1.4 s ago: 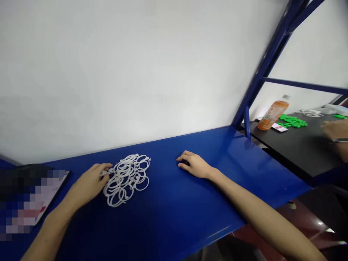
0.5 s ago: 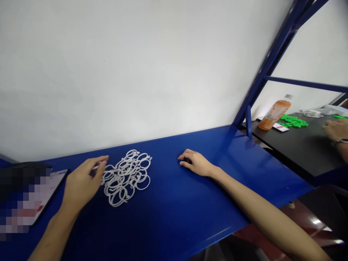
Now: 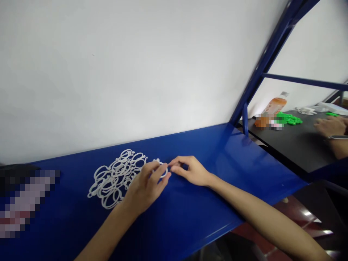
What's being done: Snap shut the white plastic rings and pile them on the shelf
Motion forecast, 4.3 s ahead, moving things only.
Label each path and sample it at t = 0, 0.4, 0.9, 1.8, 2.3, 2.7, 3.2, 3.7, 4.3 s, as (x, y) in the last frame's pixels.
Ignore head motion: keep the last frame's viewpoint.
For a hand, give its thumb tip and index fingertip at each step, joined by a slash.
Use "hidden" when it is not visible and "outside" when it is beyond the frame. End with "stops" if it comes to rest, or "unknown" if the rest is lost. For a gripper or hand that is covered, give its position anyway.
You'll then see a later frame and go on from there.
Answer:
white plastic ring: (161, 170) (168, 166) (172, 176) (171, 177) (173, 186) (174, 179) (201, 147) stops
white plastic ring: (136, 181) (136, 181) (136, 181) (136, 181) (136, 181) (136, 181) (136, 182) (162, 165) (171, 174)
left hand: (164, 172)/(168, 168) (166, 179)/(170, 172) (167, 176)/(170, 171) (167, 175)/(163, 176) (167, 177)/(168, 185) (168, 176)/(168, 179) (140, 161)/(139, 160) (155, 170)/(164, 169) (163, 173)/(166, 165)
right hand: (171, 167)/(169, 167) (172, 166)/(174, 168) (173, 170)/(174, 172) (172, 175)/(168, 174) (173, 182)/(170, 184) (174, 176)/(169, 175) (201, 145)/(201, 139) (175, 164)/(171, 154) (174, 171)/(172, 170)

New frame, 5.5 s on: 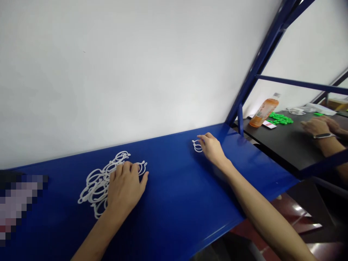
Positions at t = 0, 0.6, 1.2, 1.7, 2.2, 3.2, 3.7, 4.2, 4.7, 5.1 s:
white plastic ring: (140, 169) (166, 174) (170, 187) (189, 147) (195, 142) stops
white plastic ring: (135, 169) (152, 172) (152, 172) (152, 173) (155, 173) (171, 184) (173, 186) (174, 189) (169, 182) (183, 144)
left hand: (145, 170)/(139, 169) (164, 181)/(166, 183) (165, 179)/(164, 185) (158, 174)/(150, 162) (160, 174)/(154, 166) (165, 178)/(166, 178) (165, 179)/(165, 185) (163, 181)/(166, 190) (164, 175)/(163, 177) (136, 159)/(132, 154)
right hand: (199, 141)/(196, 137) (168, 171)/(166, 168) (170, 182)/(165, 185) (190, 144)/(187, 142) (198, 140)/(196, 137) (168, 180)/(169, 184) (168, 184)/(164, 178) (172, 183)/(169, 188) (167, 186)/(162, 174) (188, 144)/(188, 145)

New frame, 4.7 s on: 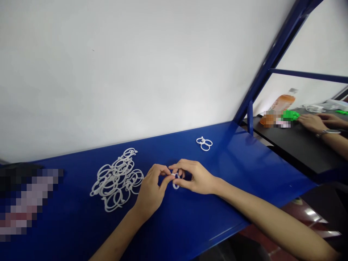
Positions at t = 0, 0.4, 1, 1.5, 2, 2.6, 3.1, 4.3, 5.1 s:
white plastic ring: (176, 181) (189, 142) (204, 138) (205, 139) (206, 138) (206, 138) (206, 138) (206, 138) hidden
white plastic ring: hidden hidden hidden (129, 158) (165, 176) (176, 172) (179, 164) (172, 185) (209, 141)
white plastic ring: hidden hidden hidden hidden (161, 166) (167, 172) (160, 171) (161, 175) (160, 175)
left hand: (170, 173)/(169, 175) (143, 156)/(139, 151) (131, 157)/(131, 155) (126, 156)/(130, 154) (159, 164)/(159, 163) (169, 171)/(170, 169) (167, 172)/(168, 165) (165, 172)/(167, 178) (165, 176)/(164, 166)
right hand: (173, 184)/(168, 172) (194, 142)/(194, 143) (206, 139)/(206, 139) (208, 139)/(207, 138) (183, 155)/(181, 150) (173, 176)/(171, 167) (180, 159)/(178, 159) (175, 182)/(173, 186) (214, 146)/(211, 145)

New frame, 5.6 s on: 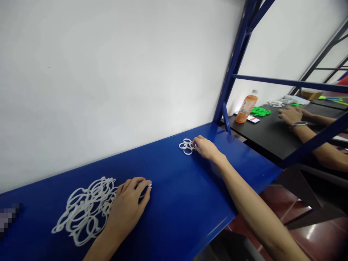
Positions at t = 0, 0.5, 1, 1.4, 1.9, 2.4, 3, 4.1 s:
white plastic ring: (144, 189) (146, 188) (150, 186) (155, 194) (155, 190) (156, 195) (158, 182) (192, 149)
left hand: (149, 188)/(151, 182) (149, 190)/(151, 186) (150, 186)/(148, 186) (149, 186)/(147, 190) (148, 186)/(151, 183) (146, 188)/(150, 190) (145, 185)/(145, 183) (113, 178)/(110, 181)
right hand: (196, 148)/(193, 145) (158, 192)/(154, 179) (151, 199)/(153, 187) (156, 187)/(152, 188) (156, 185)/(155, 186) (156, 189)/(155, 192) (161, 176)/(155, 177) (189, 142)/(189, 143)

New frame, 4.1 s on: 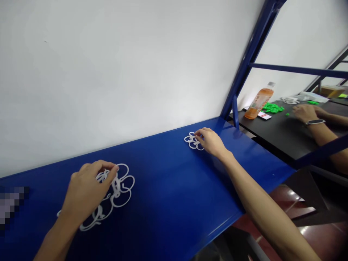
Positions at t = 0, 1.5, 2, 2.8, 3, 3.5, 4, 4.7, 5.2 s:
white plastic ring: (115, 181) (155, 175) (158, 190) (193, 140) (193, 138) (193, 140) (193, 140) hidden hidden
white plastic ring: hidden hidden hidden (139, 185) (141, 182) (150, 177) (164, 173) (156, 175) (160, 191)
left hand: (117, 167)/(114, 169) (151, 173)/(147, 177) (150, 180)/(150, 182) (142, 177)/(143, 177) (140, 174)/(137, 178) (147, 171)/(143, 179) (150, 176)/(150, 166) (150, 175)/(148, 177) (156, 184)/(153, 185)
right hand: (196, 136)/(195, 136) (160, 176)/(153, 174) (160, 184)/(157, 189) (193, 138)/(192, 139) (192, 136)/(192, 137) (157, 185)/(151, 178) (163, 168)/(162, 165) (160, 175)/(152, 169) (159, 186)/(157, 189)

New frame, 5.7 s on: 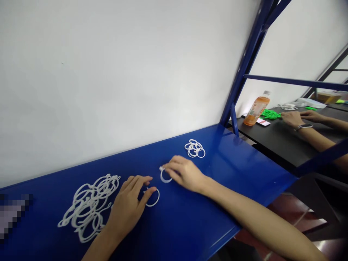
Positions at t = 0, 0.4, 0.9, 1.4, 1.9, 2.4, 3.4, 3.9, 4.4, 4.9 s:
white plastic ring: (166, 175) (192, 145) (185, 149) stops
white plastic ring: (152, 196) (153, 197) (153, 196) (157, 192) (159, 198) (159, 196) (184, 141) (181, 145) stops
white plastic ring: hidden hidden hidden hidden hidden hidden (129, 193) (135, 193) (152, 191) (163, 203)
left hand: (153, 187)/(152, 181) (149, 190)/(150, 183) (149, 189)/(148, 187) (154, 187)/(152, 184) (153, 189)/(153, 195) (153, 186)/(152, 189) (135, 186)/(128, 179) (133, 189)/(132, 182) (148, 185)/(146, 190) (161, 192)/(156, 195)
right hand: (167, 170)/(162, 169) (193, 143)/(192, 140) (190, 143)/(189, 141) (158, 190)/(155, 188) (160, 193)/(157, 197) (158, 190)/(160, 192) (191, 140)/(189, 140) (192, 140)/(190, 140) (157, 191)/(156, 185) (160, 196)/(162, 201)

